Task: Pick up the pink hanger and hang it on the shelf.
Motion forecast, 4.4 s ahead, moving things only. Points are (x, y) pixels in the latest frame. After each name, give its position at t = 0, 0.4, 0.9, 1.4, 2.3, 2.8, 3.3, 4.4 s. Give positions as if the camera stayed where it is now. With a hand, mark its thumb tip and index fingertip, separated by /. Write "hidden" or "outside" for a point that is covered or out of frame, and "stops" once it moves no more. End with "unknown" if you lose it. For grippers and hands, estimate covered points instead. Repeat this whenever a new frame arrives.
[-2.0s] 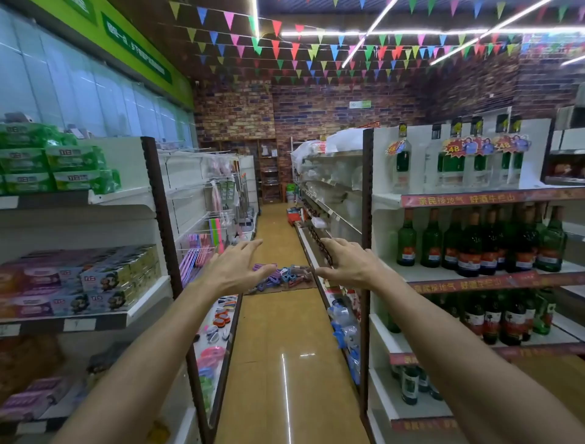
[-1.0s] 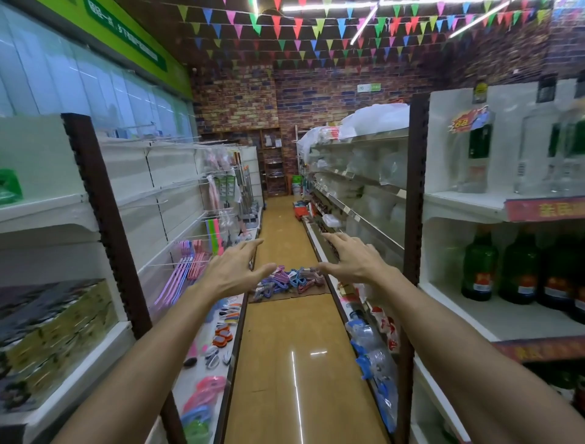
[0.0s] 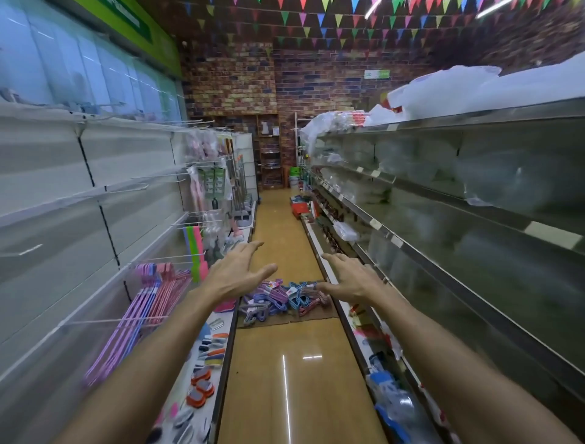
left hand: (279, 264)/(263, 237) (278, 241)/(268, 224) (283, 213)/(274, 205) (276, 208)/(270, 202) (278, 205)/(275, 203) (291, 224)/(289, 225) (294, 259)/(294, 257) (301, 285)/(302, 283)
right hand: (315, 285)/(322, 252) (302, 257)/(308, 236) (302, 227)/(307, 213) (293, 219)/(295, 210) (293, 217)/(296, 214) (303, 234)/(306, 234) (308, 268)/(310, 269) (313, 290)/(313, 294)

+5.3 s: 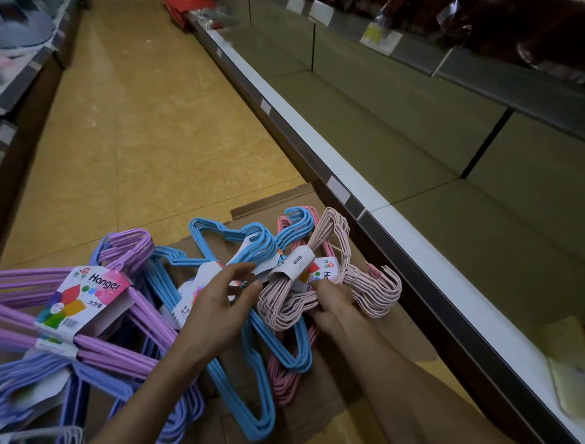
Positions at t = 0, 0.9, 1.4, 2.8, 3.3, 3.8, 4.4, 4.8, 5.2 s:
pale pink hanger bundle: (315, 272) (340, 295) (326, 282) hidden hidden hidden hidden hidden hidden
left hand: (257, 282)/(258, 268) (253, 249)/(254, 243) (246, 230)/(249, 229) unknown
right hand: (306, 289)/(310, 279) (328, 315)/(330, 296) (329, 297)/(325, 285) unknown

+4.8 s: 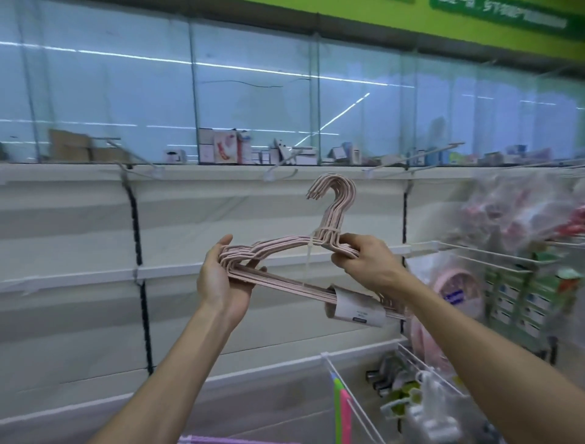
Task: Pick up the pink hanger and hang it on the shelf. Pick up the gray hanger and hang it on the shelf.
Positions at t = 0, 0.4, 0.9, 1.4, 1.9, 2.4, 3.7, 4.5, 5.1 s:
pale pink hanger bundle: (311, 264) (282, 247) (218, 243) (164, 205) (152, 202) (154, 214) (153, 233) hidden hidden
left hand: (231, 245)/(237, 235) (220, 225)/(225, 219) (163, 225)/(168, 221) (99, 204)/(104, 203) (96, 211)/(101, 206) (98, 224)/(107, 220) (237, 248)/(241, 244) (469, 394)/(483, 399) outside
right hand: (337, 255)/(327, 250) (310, 247)/(306, 248) (248, 242)/(243, 242) (189, 200)/(184, 196) (174, 196)/(169, 195) (174, 208)/(169, 207) (261, 284)/(264, 271) outside outside

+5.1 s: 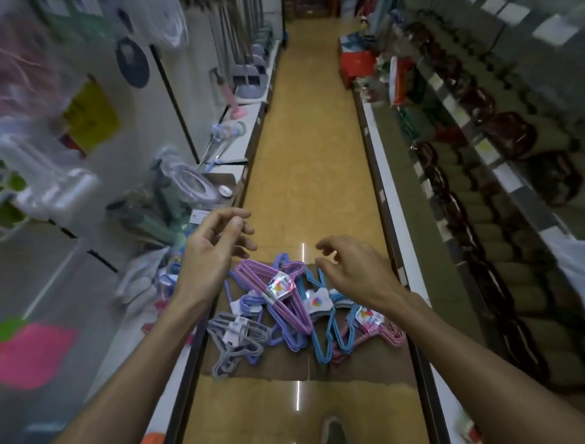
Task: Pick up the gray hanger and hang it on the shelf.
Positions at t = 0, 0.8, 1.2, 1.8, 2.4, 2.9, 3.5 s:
gray hanger bundle: (238, 335) (238, 335) (238, 335) (243, 334) (248, 318) (255, 313) (239, 334)
left hand: (238, 220)/(250, 217) (231, 310)/(238, 307) (217, 324)/(222, 318) (205, 325)/(211, 321) (220, 309)/(226, 306) (229, 311)/(233, 316) (223, 318)/(235, 319)
right hand: (315, 256)/(315, 241) (254, 320)/(253, 317) (239, 343)/(237, 336) (240, 353)/(233, 348) (249, 326)/(256, 317) (256, 311)/(254, 310) (238, 329)/(238, 335)

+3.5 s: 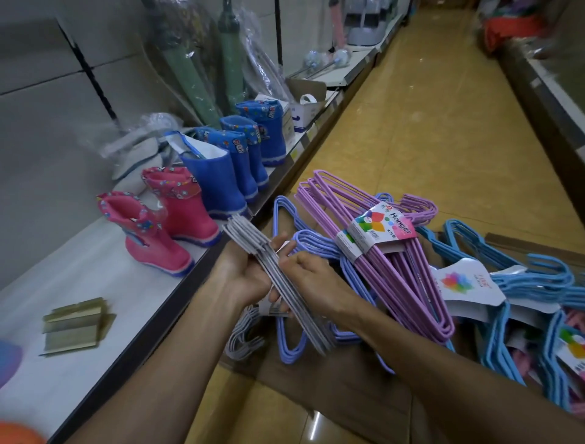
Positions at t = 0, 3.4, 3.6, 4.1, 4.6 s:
gray hanger bundle: (279, 279) (296, 217) (306, 205) (324, 195) (296, 95)
left hand: (255, 226)/(281, 236) (296, 203)/(307, 200) (296, 206)/(312, 207) (289, 184)/(283, 131) (223, 9)/(241, 23)
right hand: (281, 258)/(277, 276) (312, 254)/(325, 223) (324, 240)/(333, 211) (364, 211)/(346, 198) (382, 64)/(342, 49)

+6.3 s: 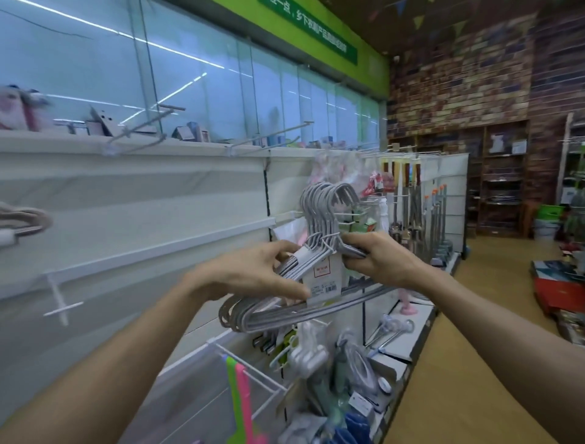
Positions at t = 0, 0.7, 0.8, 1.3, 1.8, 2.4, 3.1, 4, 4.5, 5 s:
gray hanger bundle: (315, 275) (199, 345) (181, 365) (111, 419) outside hidden hidden hidden hidden outside
left hand: (313, 294)/(308, 253) (210, 218)/(237, 219) (203, 223)/(229, 221) (125, 221)/(136, 233) outside unknown
right hand: (344, 262)/(336, 258) (243, 295)/(241, 295) (229, 303)/(224, 304) (171, 320)/(135, 297) outside unknown

